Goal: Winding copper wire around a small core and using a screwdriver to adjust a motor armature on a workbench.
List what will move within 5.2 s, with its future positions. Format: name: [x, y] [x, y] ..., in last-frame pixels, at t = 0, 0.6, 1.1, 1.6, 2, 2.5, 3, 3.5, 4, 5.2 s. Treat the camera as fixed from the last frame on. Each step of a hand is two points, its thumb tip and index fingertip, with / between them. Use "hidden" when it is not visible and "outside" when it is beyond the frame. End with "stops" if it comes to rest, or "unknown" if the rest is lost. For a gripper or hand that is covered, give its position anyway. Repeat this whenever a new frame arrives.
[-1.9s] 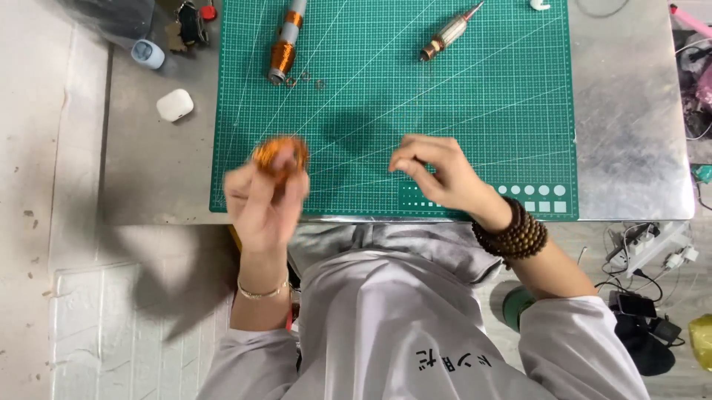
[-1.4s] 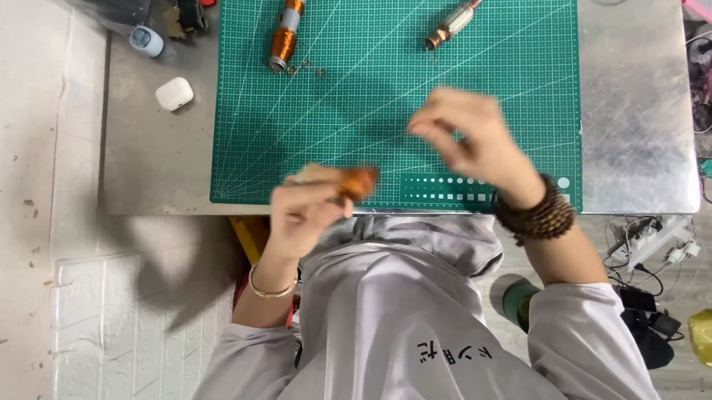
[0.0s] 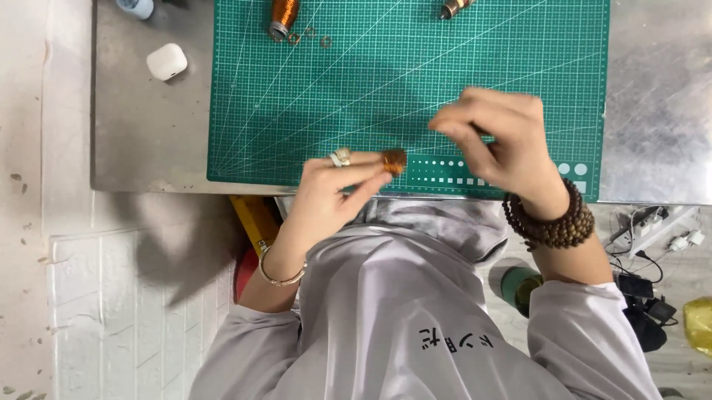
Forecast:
copper wire coil: [394, 162] [397, 180] [354, 145] [389, 146] [405, 184] [391, 185] [411, 169] [413, 171] [404, 160] [445, 52]
left hand: [387, 180]/[394, 175] [376, 193]/[383, 187] [350, 176]/[360, 164] [376, 173]/[383, 167] [385, 196]/[393, 190] [384, 194]/[387, 188] [404, 179]/[408, 175] [403, 175]/[407, 177] [406, 161]/[407, 164] [438, 42]/[448, 44]
right hand: [435, 117]/[427, 126] [426, 122]/[412, 130] [403, 169]/[386, 177] [412, 178]/[390, 185] [418, 175]/[401, 181] [412, 158]/[403, 167] [422, 151]/[417, 160] [412, 177]/[399, 154] [403, 168]/[397, 148] [443, 47]/[434, 44]

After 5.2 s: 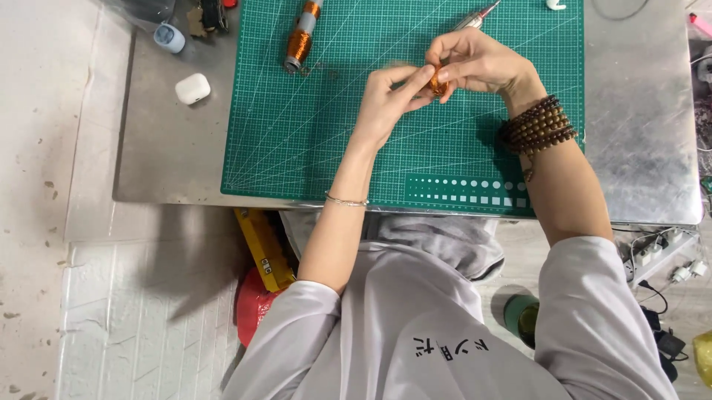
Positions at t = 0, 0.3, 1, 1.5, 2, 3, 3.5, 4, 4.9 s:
copper wire coil: [437, 81] [418, 60] [406, 64] [408, 65] [407, 65] [407, 69] [402, 71] [399, 69] [383, 74]
left hand: [431, 72]/[440, 75] [430, 71]/[422, 58] [403, 58]/[405, 52] [405, 63]/[412, 52] [379, 66]/[382, 52] [401, 72]/[387, 83] [398, 77]/[402, 73] [397, 70]/[398, 67] [379, 70]/[375, 69]
right hand: [435, 77]/[428, 74] [419, 59]/[425, 58] [410, 65]/[408, 62] [413, 57]/[414, 70] [413, 56]/[411, 70] [407, 68]/[407, 78] [402, 75]/[405, 81] [400, 71]/[403, 78] [383, 73]/[384, 85]

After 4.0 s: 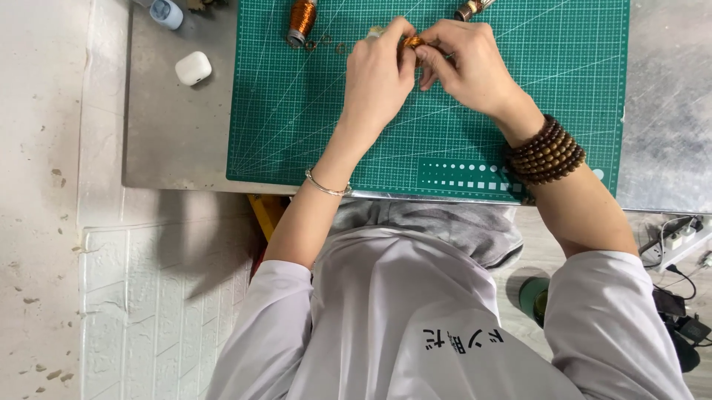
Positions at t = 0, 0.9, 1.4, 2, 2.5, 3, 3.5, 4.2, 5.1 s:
copper wire coil: [413, 44] [394, 51] [270, 68] [285, 63] stops
motor armature: [474, 7] [474, 7] [474, 7] [483, 21] [455, 39] [472, 30] [493, 23] stops
left hand: [411, 44]/[413, 41] [390, 46]/[386, 45] [271, 56]/[267, 64] [391, 30]/outside [409, 31]/[412, 25] outside [345, 3]/outside [315, 1]/[321, 15] outside
right hand: [415, 46]/[418, 55] [395, 49]/[396, 63] [506, 20]/outside [458, 40]/[466, 19] [438, 57]/[446, 20] [462, 45]/[468, 15] [460, 47]/outside outside outside

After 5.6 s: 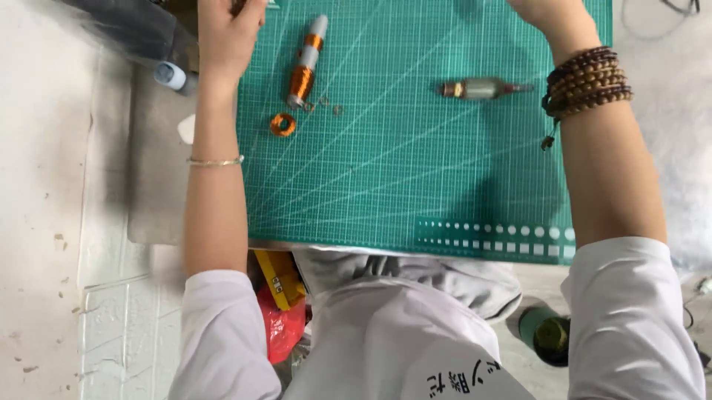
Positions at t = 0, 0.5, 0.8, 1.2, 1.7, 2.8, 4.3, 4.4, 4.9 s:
thin copper wire strand: hidden hidden [389, 100] [406, 132] [389, 154] [398, 159] [412, 154] stops
left hand: outside/[254, 25] [344, 75]/[354, 81] [362, 109]/[372, 120] [372, 149]/[386, 142] [366, 142]/[377, 134] [390, 168]/[399, 165] [399, 175]/[407, 165] [399, 172]/[409, 171] [393, 160]/[405, 158]

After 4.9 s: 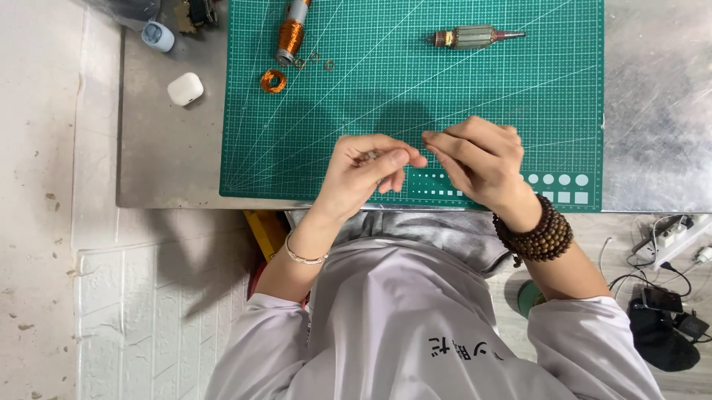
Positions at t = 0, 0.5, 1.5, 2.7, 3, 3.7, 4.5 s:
thin copper wire strand: [423, 146] [422, 146] [411, 140] [418, 148] [397, 134] [403, 157] [395, 143]
left hand: [404, 153]/[416, 151] [412, 149]/[423, 144] [404, 141]/[416, 131] [414, 158]/[426, 153] [395, 145]/[408, 129] [398, 163]/[408, 162] [399, 153]/[406, 139]
right hand: [433, 143]/[423, 141] [437, 155]/[430, 158] [426, 166]/[416, 167] [428, 129]/[416, 135] [410, 142]/[400, 153] [420, 135]/[412, 145] [417, 165]/[409, 167]

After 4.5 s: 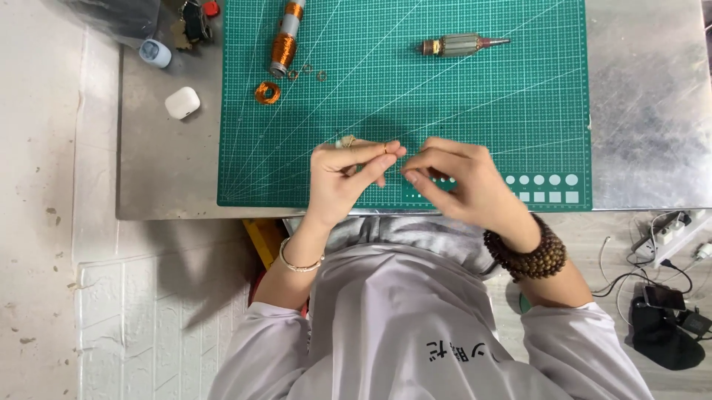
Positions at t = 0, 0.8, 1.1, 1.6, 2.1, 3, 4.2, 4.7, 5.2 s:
thin copper wire strand: [387, 149] [393, 161] [393, 162] [398, 155] [392, 152] [397, 153] [401, 152] [406, 130] [395, 111]
left hand: [391, 158]/[397, 144] [388, 169]/[403, 167] [389, 161]/[405, 169] [393, 156]/[403, 171] [385, 151]/[395, 142] [396, 163]/[403, 150] [398, 152]/[404, 163] [407, 126]/[406, 135] [390, 102]/[393, 122]
right hand: [409, 169]/[401, 171] [407, 161]/[400, 157] [408, 162]/[399, 159] [401, 167]/[399, 160] [394, 162]/[396, 149] [399, 162]/[413, 150] [404, 156]/[402, 155] [404, 125]/[405, 126] [397, 114]/[401, 114]

